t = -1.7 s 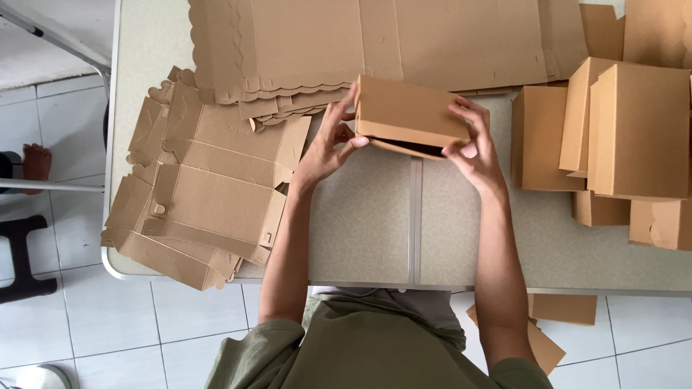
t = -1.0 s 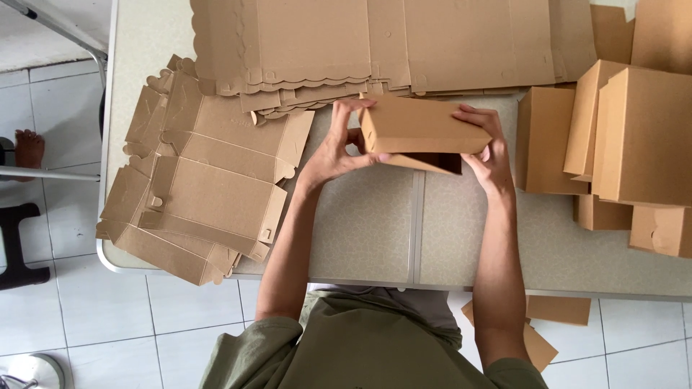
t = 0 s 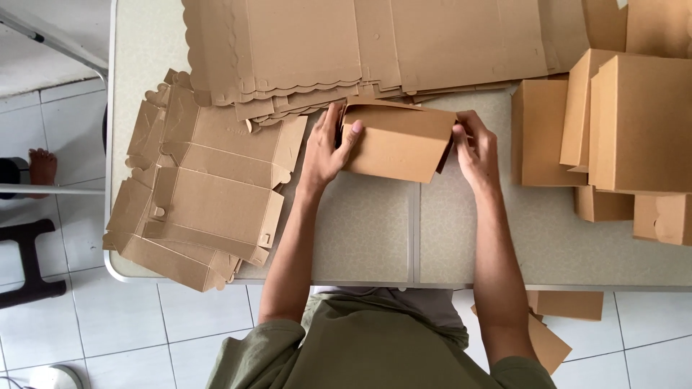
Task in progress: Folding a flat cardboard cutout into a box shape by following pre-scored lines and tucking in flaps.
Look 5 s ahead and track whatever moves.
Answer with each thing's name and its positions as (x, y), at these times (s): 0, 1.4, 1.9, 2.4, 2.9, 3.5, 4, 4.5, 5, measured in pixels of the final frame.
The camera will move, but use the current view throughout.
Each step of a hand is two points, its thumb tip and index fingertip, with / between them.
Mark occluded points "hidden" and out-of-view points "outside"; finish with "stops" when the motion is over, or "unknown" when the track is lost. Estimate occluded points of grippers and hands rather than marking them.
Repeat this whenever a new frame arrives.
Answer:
small brown cardboard clamshell box: (397, 140) (404, 154) (384, 153) (404, 161) (403, 150) (392, 146) (395, 146) (393, 158) (407, 149)
left hand: (365, 124)/(352, 104) (380, 177)/(360, 118) (336, 153)/(338, 124) (363, 181)/(335, 131) (346, 173)/(345, 144) (347, 169)/(337, 145) (355, 180)/(333, 140) (336, 162)/(340, 142) (346, 168)/(350, 148)
right hand: (454, 125)/(446, 122) (444, 132)/(433, 116) (419, 181)/(455, 108) (428, 177)/(468, 134) (438, 171)/(468, 139) (440, 173)/(456, 143) (446, 172)/(462, 143) (441, 180)/(450, 145) (458, 169)/(468, 146)

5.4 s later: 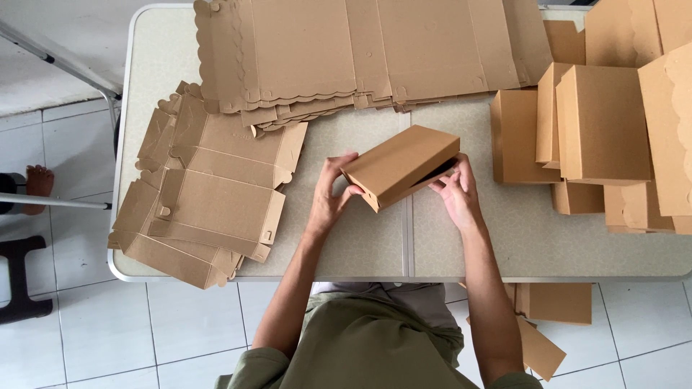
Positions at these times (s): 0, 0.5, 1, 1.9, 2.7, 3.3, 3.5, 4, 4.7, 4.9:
small brown cardboard clamshell box: (401, 166) (374, 150) (378, 179) (372, 114) (367, 123) (360, 123) (361, 133) (357, 128) (387, 126) (392, 125)
left hand: (364, 190)/(352, 157) (320, 162)/(303, 149) (338, 183)/(324, 159) (427, 170)/(420, 149) (417, 160)/(410, 154) (414, 146)/(402, 144) (416, 180)/(400, 156) (391, 167)/(389, 163) (402, 174)/(399, 162) (405, 175)/(404, 162)
right hand: (458, 170)/(447, 153) (439, 176)/(443, 158) (424, 193)/(430, 166) (431, 141)/(439, 126) (412, 136)/(413, 130) (409, 136)/(404, 136) (407, 137)/(407, 147) (402, 140)/(402, 130) (399, 166)/(440, 98) (409, 153)/(444, 100)

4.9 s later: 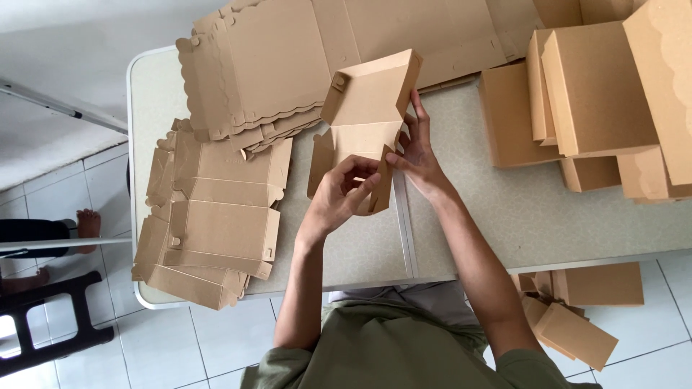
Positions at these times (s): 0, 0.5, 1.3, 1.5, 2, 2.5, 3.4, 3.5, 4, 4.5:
small brown cardboard clamshell box: (362, 130) (359, 125) (344, 127) (343, 125) (344, 124) (352, 124) (343, 127) stops
left hand: (380, 180)/(380, 165) (372, 171)/(371, 161) (362, 160)/(361, 149) (362, 158)/(363, 146) (370, 164)/(368, 152) (371, 164)/(370, 154) (363, 159)/(362, 149) (364, 159)/(363, 149) (369, 166)/(368, 155) (378, 164)/(366, 139)
right hand: (386, 154)/(416, 94) (389, 144)/(389, 130) (389, 149)/(382, 147) (389, 150)/(381, 149) (383, 159)/(379, 152) (387, 149)/(384, 131) (386, 149)/(379, 153) (388, 152)/(382, 154) (389, 154)/(382, 151) (391, 163)/(390, 126)

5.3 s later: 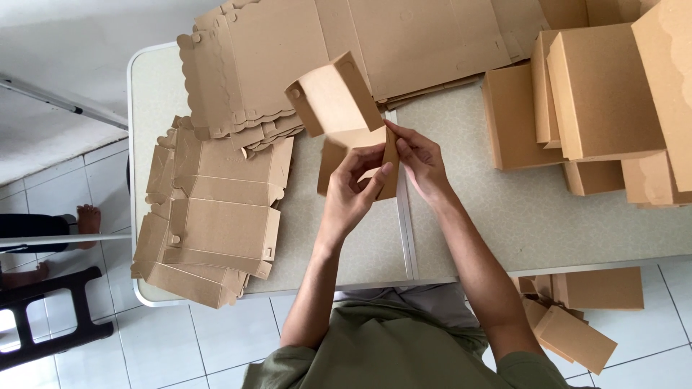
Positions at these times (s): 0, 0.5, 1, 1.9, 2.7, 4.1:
small brown cardboard clamshell box: (349, 130) (349, 129) (338, 162) (340, 172) (346, 175) (335, 174)
left hand: (391, 165)/(385, 146) (397, 169)/(393, 144) (359, 145)/(356, 107) (367, 151)/(368, 149) (377, 154)/(376, 152) (360, 148)/(358, 147)
right hand: (399, 140)/(388, 120) (398, 144)/(398, 125) (382, 193)/(377, 130) (368, 176)/(366, 137) (385, 158)/(388, 128) (379, 174)/(381, 145)

